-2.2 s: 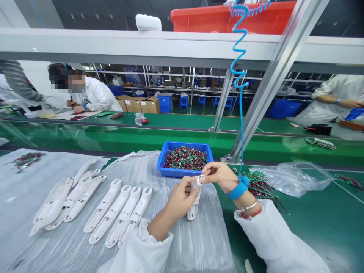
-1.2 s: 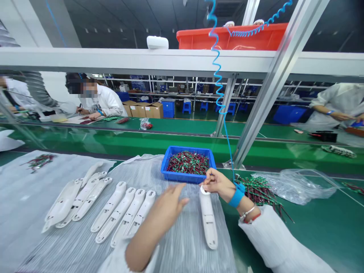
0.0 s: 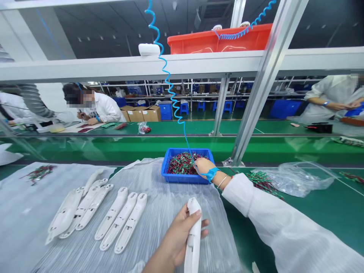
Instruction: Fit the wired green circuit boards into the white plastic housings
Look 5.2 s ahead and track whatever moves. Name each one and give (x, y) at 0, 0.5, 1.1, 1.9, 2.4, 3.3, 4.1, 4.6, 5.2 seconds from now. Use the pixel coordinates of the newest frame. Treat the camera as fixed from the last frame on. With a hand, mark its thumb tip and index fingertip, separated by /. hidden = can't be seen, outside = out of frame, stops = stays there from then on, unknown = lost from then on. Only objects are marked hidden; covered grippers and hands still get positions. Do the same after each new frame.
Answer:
white plastic housing: (193, 237) (207, 242) (216, 259) (215, 252) (233, 263) (317, 236) (312, 233) stops
white plastic housing: (131, 222) (131, 222) (131, 222) (131, 222) (131, 222) (144, 202) (177, 242) (188, 244) (201, 246)
wired green circuit board: hidden (220, 196) (214, 213) (220, 226) (225, 229) (288, 202) (288, 206) stops
left hand: (201, 209)/(198, 206) (204, 211)/(196, 201) (215, 228)/(205, 212) (218, 239)/(218, 228) (231, 244)/(217, 226) (148, 208)/(146, 198) (184, 232)/(173, 218) unknown
right hand: (192, 167)/(194, 166) (221, 194)/(217, 195) (220, 216)/(212, 211) (222, 228)/(225, 208) (230, 232)/(241, 221) (285, 197)/(287, 191) (189, 163)/(190, 160) (193, 156)/(194, 158) (231, 184)/(226, 184)

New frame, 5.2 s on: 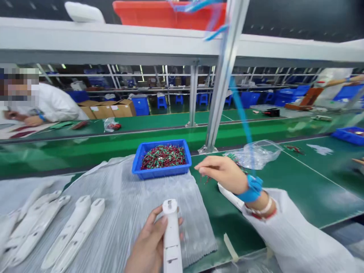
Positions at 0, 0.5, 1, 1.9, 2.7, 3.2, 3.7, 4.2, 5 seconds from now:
white plastic housing: (172, 239) (173, 257) (174, 263) (168, 266) (179, 257) (278, 190) hidden hidden hidden
white plastic housing: (80, 234) (80, 234) (80, 234) (80, 234) (80, 234) (94, 213) (122, 244) (153, 255) (175, 243)
wired green circuit board: (202, 171) (183, 207) (175, 217) (179, 222) (185, 224) (263, 167) hidden hidden hidden
left hand: (172, 216)/(165, 207) (170, 223)/(164, 211) (176, 230)/(171, 222) (177, 234)/(178, 223) (183, 240)/(180, 222) (102, 211)/(99, 213) (137, 217)/(127, 200) (161, 232)/(160, 216) (171, 210)/(168, 202)
right hand: (198, 170)/(194, 171) (187, 207)/(182, 206) (182, 216)/(172, 214) (181, 230)/(188, 212) (186, 224)/(199, 209) (260, 165)/(264, 160) (203, 153)/(207, 153) (162, 152)/(164, 151) (189, 172)/(183, 173)

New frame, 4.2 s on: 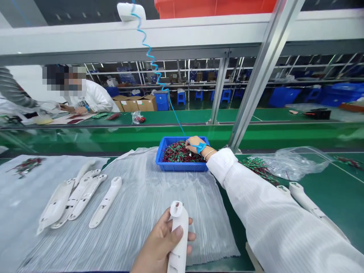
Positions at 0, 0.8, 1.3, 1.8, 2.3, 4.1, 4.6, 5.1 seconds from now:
white plastic housing: (178, 239) (200, 235) (204, 237) (206, 239) (206, 239) (239, 243) (349, 210) hidden
white plastic housing: (106, 202) (106, 202) (106, 202) (106, 202) (106, 202) (106, 202) (116, 200) (126, 198)
wired green circuit board: hidden (216, 170) (207, 185) (202, 196) (209, 200) (231, 217) (326, 180) hidden
left hand: (185, 221)/(182, 206) (195, 203)/(191, 194) (199, 210)/(183, 189) (206, 218)/(198, 198) (205, 221)/(204, 202) (215, 228)/(204, 198) unknown
right hand: (183, 146)/(185, 146) (216, 169)/(210, 169) (217, 191)/(203, 188) (209, 198)/(204, 194) (208, 205)/(211, 187) (235, 219)/(244, 208) (327, 169)/(332, 172) (239, 152)/(245, 156)

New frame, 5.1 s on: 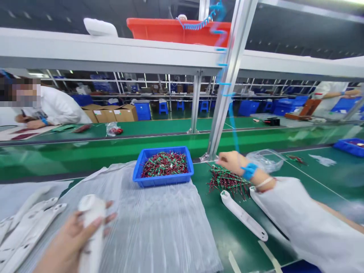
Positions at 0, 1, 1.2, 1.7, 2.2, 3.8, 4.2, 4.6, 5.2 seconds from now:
white plastic housing: (91, 234) (151, 232) (143, 257) outside (210, 243) (285, 207) (286, 208) (287, 209) (290, 211)
white plastic housing: (35, 235) (35, 235) (35, 235) (35, 235) (35, 235) hidden (52, 210) (69, 216) (163, 239)
wired green circuit board: hidden (167, 182) (161, 193) (181, 212) (209, 211) (263, 185) hidden hidden hidden
left hand: (108, 217)/(100, 204) (153, 210)/(152, 206) (153, 223)/(152, 215) (177, 238)/(173, 222) (210, 226)/(211, 215) unknown
right hand: (217, 160)/(222, 164) (161, 180)/(160, 180) (158, 196)/(153, 195) (180, 218)/(176, 219) (214, 218)/(218, 203) (256, 173)/(257, 174) (180, 155)/(183, 155) (179, 152)/(180, 150) (200, 169)/(196, 165)

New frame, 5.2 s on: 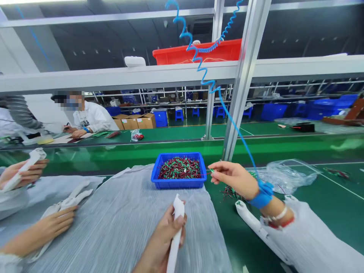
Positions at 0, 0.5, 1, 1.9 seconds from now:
white plastic housing: (176, 234) (205, 262) (204, 252) (211, 271)
wired green circuit board: (212, 171) (225, 220) (226, 227) (211, 226)
left hand: (184, 213)/(183, 203) (202, 228)/(196, 214) (204, 235)/(187, 210) (212, 249)/(205, 223)
right hand: (211, 173)/(207, 169) (226, 228)/(220, 214) (227, 234)/(220, 220) (219, 225)/(207, 218)

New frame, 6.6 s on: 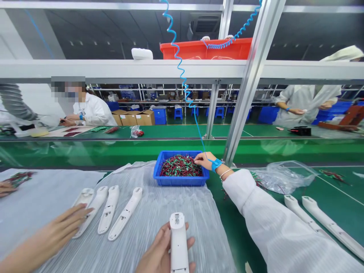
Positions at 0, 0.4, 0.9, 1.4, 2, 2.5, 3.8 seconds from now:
white plastic housing: hidden (197, 251) (206, 264) (210, 267) (206, 270) (207, 268) (340, 218)
white plastic housing: (126, 214) (126, 214) (126, 214) (126, 214) (126, 214) (126, 214) (151, 226)
wired green circuit board: hidden (208, 193) (201, 213) (207, 219) (214, 228) (211, 228) (317, 194)
right hand: (195, 160)/(195, 161) (209, 191)/(205, 190) (209, 214)/(199, 214) (222, 236)/(209, 226) (218, 237)/(221, 210) (214, 233)/(227, 218) (300, 169)/(295, 171)

